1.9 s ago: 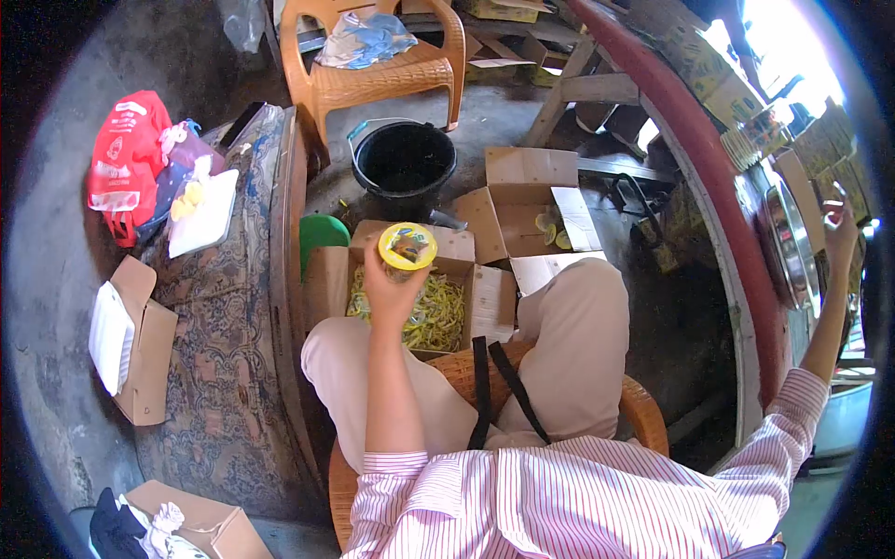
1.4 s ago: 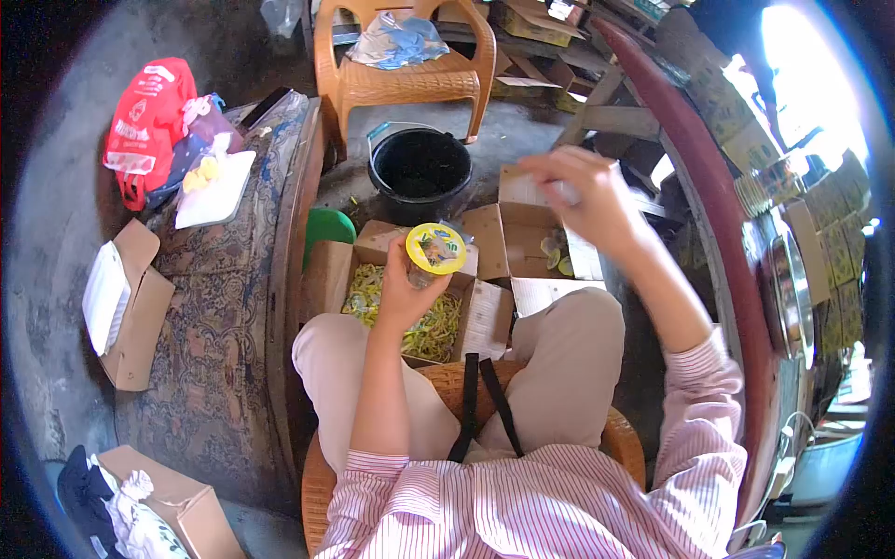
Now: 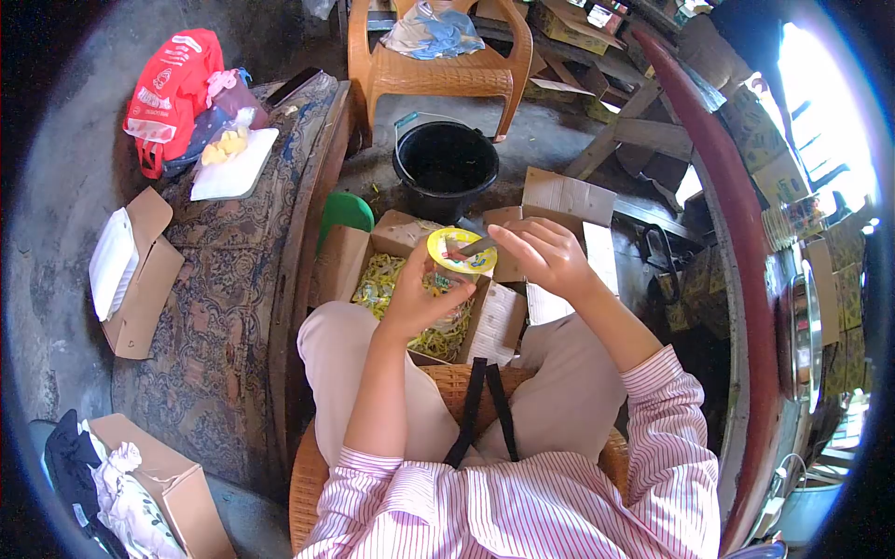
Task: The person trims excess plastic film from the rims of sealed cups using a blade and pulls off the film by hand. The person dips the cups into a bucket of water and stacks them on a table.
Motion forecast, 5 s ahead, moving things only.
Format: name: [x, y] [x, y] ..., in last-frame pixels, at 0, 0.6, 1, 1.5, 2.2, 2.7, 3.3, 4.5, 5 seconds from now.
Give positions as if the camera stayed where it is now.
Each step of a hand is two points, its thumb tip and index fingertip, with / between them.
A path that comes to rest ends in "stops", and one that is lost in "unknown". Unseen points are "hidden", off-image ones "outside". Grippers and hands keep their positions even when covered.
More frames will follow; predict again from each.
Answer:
clear printed plastic cup with yellow rim and torn film: [456, 260] [456, 258] [465, 266] [472, 283] [471, 268] [476, 288] [474, 298] [477, 273] [485, 275]
small flat metal blade: [475, 247] [473, 247] [477, 252] [480, 263] [484, 253] [483, 268] [492, 265] [485, 264] [493, 264]
left hand: [471, 286]/[458, 240] [476, 285]/[457, 237] [482, 296]/[469, 249] [481, 322]/[491, 279] [491, 301]/[476, 249] [491, 326]/[497, 279] [474, 320]/[506, 289] [491, 305]/[480, 259] [494, 303]/[481, 253]
right hand: [511, 253]/[491, 223] [509, 251]/[491, 216] [507, 254]/[495, 219] [503, 259]/[495, 224] [519, 254]/[503, 217] [511, 271]/[495, 236] [516, 270]/[502, 235] [524, 263]/[513, 227] [529, 269]/[519, 231]

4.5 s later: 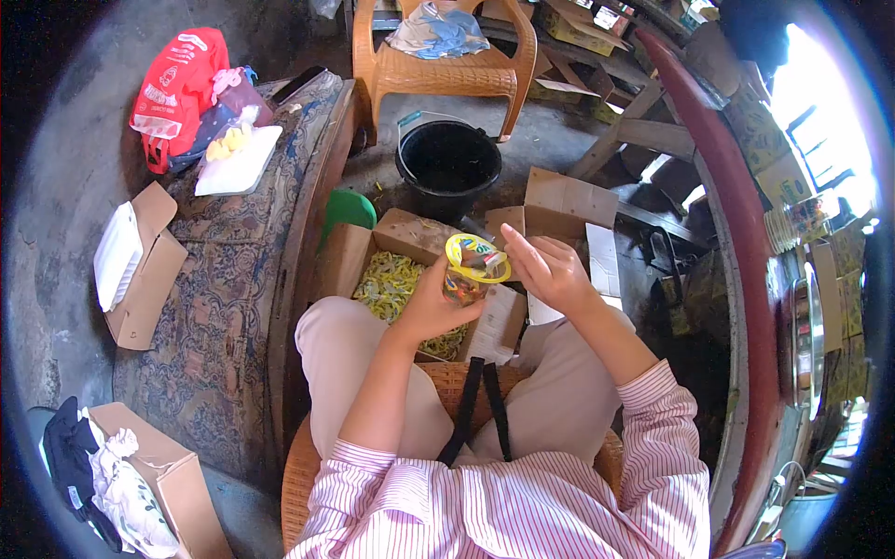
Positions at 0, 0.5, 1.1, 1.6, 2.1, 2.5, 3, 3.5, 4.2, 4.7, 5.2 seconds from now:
clear printed plastic cup with yellow rim and torn film: [471, 270] [479, 272] [478, 271] [475, 273] [482, 276] [488, 288] [480, 309] [485, 267] [489, 278] [489, 279] [490, 287]
small flat metal blade: [478, 260] [485, 260] [485, 259] [486, 264] [490, 268] [492, 270] [499, 280] [504, 255] [508, 266] [509, 260] [509, 268]
left hand: [485, 302]/[474, 256] [487, 300]/[476, 250] [491, 300]/[477, 246] [493, 310]/[482, 264] [492, 313]/[485, 265] [498, 329]/[504, 289] [490, 344]/[507, 308] [499, 297]/[477, 245] [499, 316]/[487, 259] [497, 317]/[489, 253] [498, 330]/[495, 277]
right hand: [518, 260]/[505, 223] [523, 266]/[510, 227] [522, 261]/[509, 224] [520, 263]/[508, 227] [526, 261]/[516, 229] [516, 270]/[511, 231] [519, 274]/[510, 240] [530, 256]/[517, 220] [532, 265]/[517, 234] [534, 260]/[526, 229] [531, 269]/[516, 234]

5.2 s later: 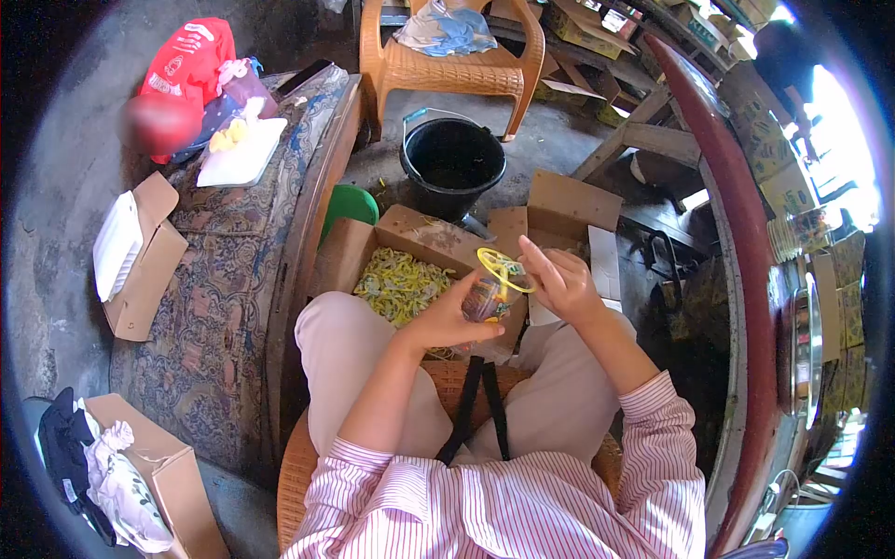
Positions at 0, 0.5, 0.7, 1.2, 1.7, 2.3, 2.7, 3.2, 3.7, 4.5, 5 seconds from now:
clear printed plastic cup with yellow rim and torn film: [494, 286] [488, 303] [496, 292] [488, 310] [477, 313] [486, 272] [487, 272] [490, 282] [489, 291] [456, 256] [470, 258]
small flat metal blade: [515, 268] hidden hidden hidden hidden [513, 240] [511, 242] [513, 257] [502, 253] [501, 234] hidden
left hand: [501, 330]/[499, 276] [501, 341]/[508, 311] [505, 334]/[508, 289] [495, 347]/[508, 315] [467, 348]/[513, 320] [497, 306]/[485, 252] [497, 306]/[483, 257] [495, 324]/[492, 266] [492, 348]/[506, 291] [464, 287]/[451, 237] [472, 283]/[461, 242]
right hand: [536, 270]/[523, 235] [539, 277]/[527, 240] [544, 267]/[534, 231] [527, 278]/[519, 240] [519, 285]/[512, 248] [531, 257]/[520, 213] [530, 258]/[518, 216] [527, 268]/[516, 229] [525, 247]/[532, 217] [505, 228]/[502, 218] [500, 242]/[507, 234]

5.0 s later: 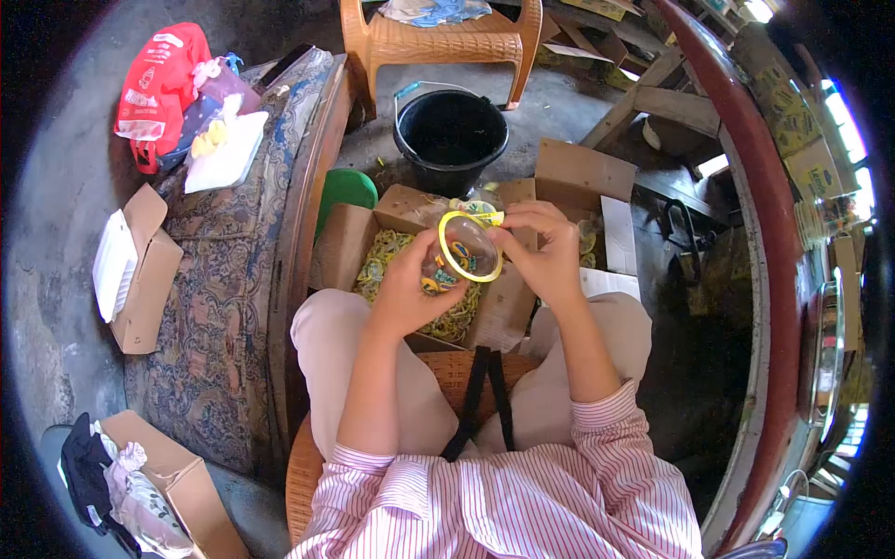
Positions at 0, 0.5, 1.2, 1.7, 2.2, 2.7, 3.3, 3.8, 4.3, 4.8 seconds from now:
clear printed plastic cup with yellow rim and torn film: [461, 253] [451, 251] [442, 246] [456, 253] [459, 256] [458, 259] [456, 259] [464, 266] [455, 274] [448, 260]
small flat metal blade: hidden hidden [507, 236] [493, 234] [486, 235] [490, 238] [492, 239] [490, 243] [545, 219] [514, 245]
left hand: [465, 281]/[450, 236] [456, 289]/[452, 242] [455, 279]/[436, 226] [457, 287]/[443, 231] [462, 295]/[449, 233] [462, 300]/[448, 239] [460, 302]/[452, 242] [462, 308]/[458, 245] [465, 311]/[455, 243] [453, 302]/[451, 238]
right hand: [495, 233]/[503, 224] [488, 232]/[498, 226] [505, 219]/[503, 213] [516, 242]/[512, 229] [517, 246]/[508, 230] [510, 236]/[512, 205] [512, 240]/[516, 207] [511, 241]/[515, 207] [540, 229]/[551, 226] [516, 254]/[525, 246]

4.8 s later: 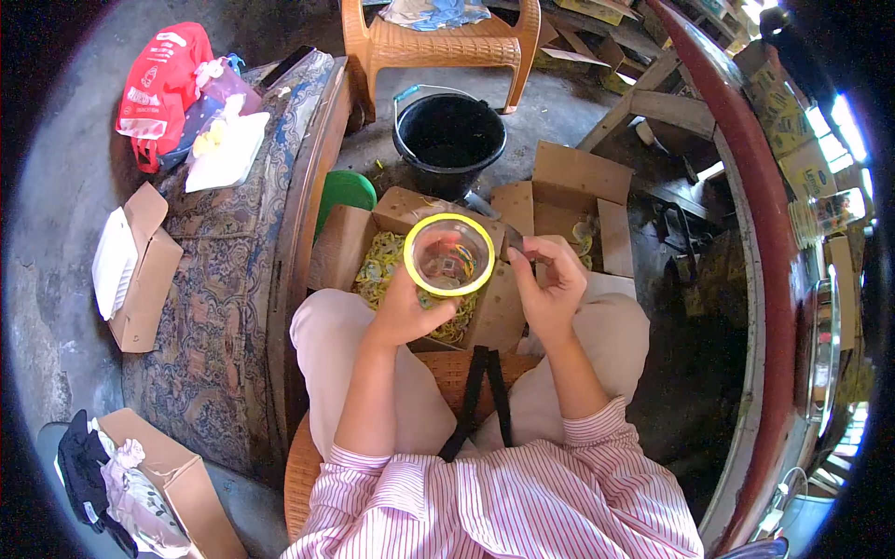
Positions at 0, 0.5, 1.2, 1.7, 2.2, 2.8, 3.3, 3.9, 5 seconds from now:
clear printed plastic cup with yellow rim and torn film: [447, 259] [443, 209] [445, 142] [452, 140] [507, 69] hidden [848, 213] [832, 206] [838, 212]
small flat metal blade: [512, 243] [543, 223] [563, 210] [564, 215] [581, 209] [561, 219] [563, 228] hidden [490, 229]
left hand: [453, 300]/[450, 237] [453, 245]/[426, 196] [446, 154]/[426, 138] [447, 150]/[431, 134] [495, 70]/[488, 71] unknown
right hand: [514, 253]/[523, 245] [538, 242]/[568, 210] [556, 227]/[581, 201] [557, 233]/[584, 206] [572, 226]/[590, 207] [554, 238]/[574, 218] [556, 242]/[573, 221] [572, 230]/[588, 213] [485, 249]/[501, 231]

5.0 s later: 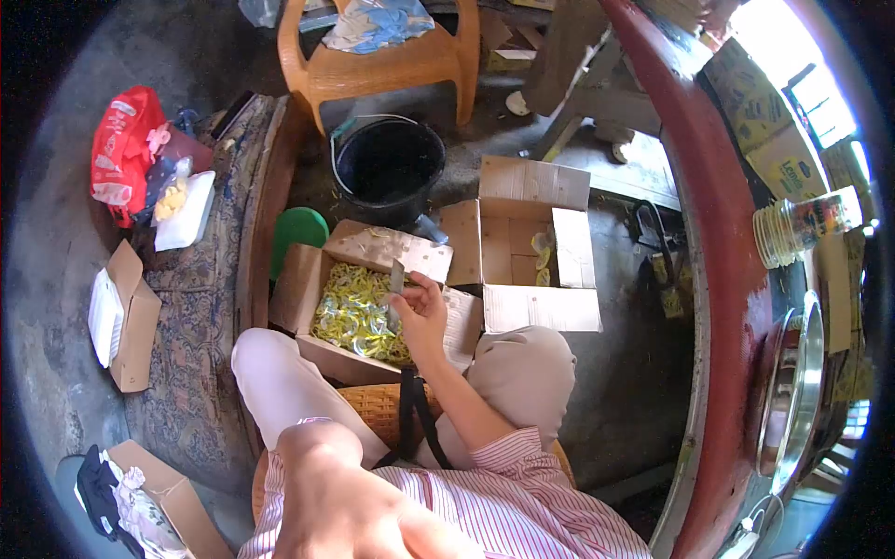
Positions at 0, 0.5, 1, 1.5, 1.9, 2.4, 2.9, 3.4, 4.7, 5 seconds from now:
small flat metal blade: [397, 278] hidden hidden hidden hidden hidden [432, 288] hidden [433, 290] [415, 290]
sealed plastic cup with yellow lemon lid: [540, 243] [540, 243] [540, 243] [541, 241] [542, 238] [515, 235] [450, 237] [405, 314] [360, 295] [344, 290]
left hand: outside [543, 254]/[534, 246] [536, 259]/[533, 239] [551, 241]/[561, 223] [550, 245]/[552, 239] [512, 218]/[499, 215] [415, 237]/[421, 224] [392, 355]/[389, 318] [382, 324]/[355, 284] [363, 318]/[335, 281]
right hand: [392, 299]/[410, 278] [380, 340]/[375, 333] [405, 365]/[400, 361] [412, 351]/[407, 347] [412, 351]/[407, 347] [380, 362]/[377, 354] [427, 323]/[428, 304] [428, 333]/[437, 285] [438, 313]/[442, 280] [419, 314]/[427, 276]

